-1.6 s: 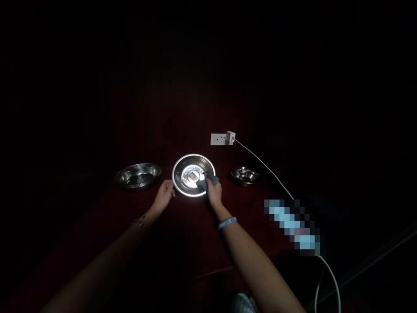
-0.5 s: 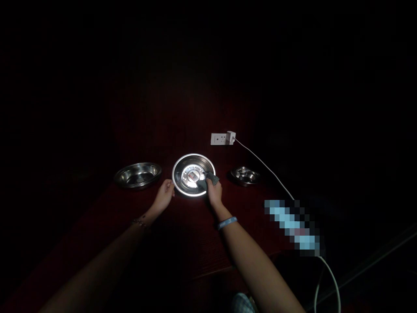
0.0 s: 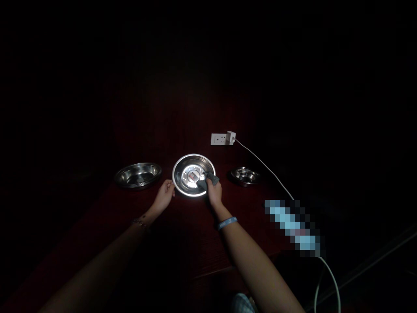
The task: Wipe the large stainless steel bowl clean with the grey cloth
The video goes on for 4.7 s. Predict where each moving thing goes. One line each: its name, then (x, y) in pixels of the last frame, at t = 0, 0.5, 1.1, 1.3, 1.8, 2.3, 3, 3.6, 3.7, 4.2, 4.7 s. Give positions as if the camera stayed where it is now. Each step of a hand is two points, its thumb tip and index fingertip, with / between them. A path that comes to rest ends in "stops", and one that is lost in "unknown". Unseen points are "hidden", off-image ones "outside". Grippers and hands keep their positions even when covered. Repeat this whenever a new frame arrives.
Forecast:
left hand: (176, 181)/(175, 186) (175, 182)/(174, 186) (174, 181)/(173, 187) (173, 180)/(173, 187) (173, 179)/(174, 185) (175, 181)/(174, 187) (175, 182)/(174, 188) (177, 181)/(175, 186) (177, 181)/(175, 186) (174, 180)/(174, 187) (174, 178)/(175, 175)

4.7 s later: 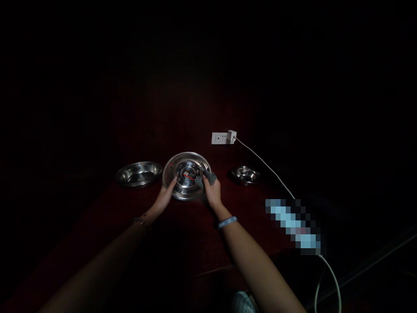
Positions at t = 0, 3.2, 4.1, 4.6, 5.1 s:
large stainless steel bowl: (187, 176) (195, 207) (190, 201) (186, 202) (187, 207)
grey cloth: (209, 177) (217, 204) (216, 206) (206, 209) (207, 211)
left hand: (175, 177)/(176, 174) (174, 211)/(179, 203) (184, 214)/(183, 199) (177, 217)/(176, 200) unknown
right hand: (204, 175)/(203, 174) (216, 206)/(214, 205) (211, 206)/(220, 204) (204, 212)/(215, 211) (205, 215)/(217, 213)

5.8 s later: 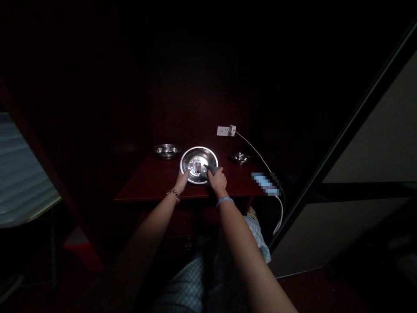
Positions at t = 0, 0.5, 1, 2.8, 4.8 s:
left hand: (190, 169)/(188, 163) (191, 167)/(189, 162) (195, 172)/(194, 165) (199, 175)/(199, 170) (194, 173)/(193, 168)

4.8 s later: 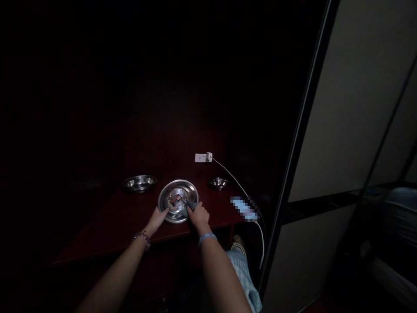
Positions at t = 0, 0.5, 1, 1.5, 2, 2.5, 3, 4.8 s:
large stainless steel bowl: (178, 201) (178, 201) (180, 201) (182, 201) (182, 200) (186, 200) stops
left hand: (170, 206)/(169, 200) (170, 206)/(170, 200) (172, 207)/(171, 201) (174, 207)/(173, 201) (173, 205)/(172, 200) (181, 213)/(178, 204) (181, 212)/(178, 206) (174, 205)/(175, 211)

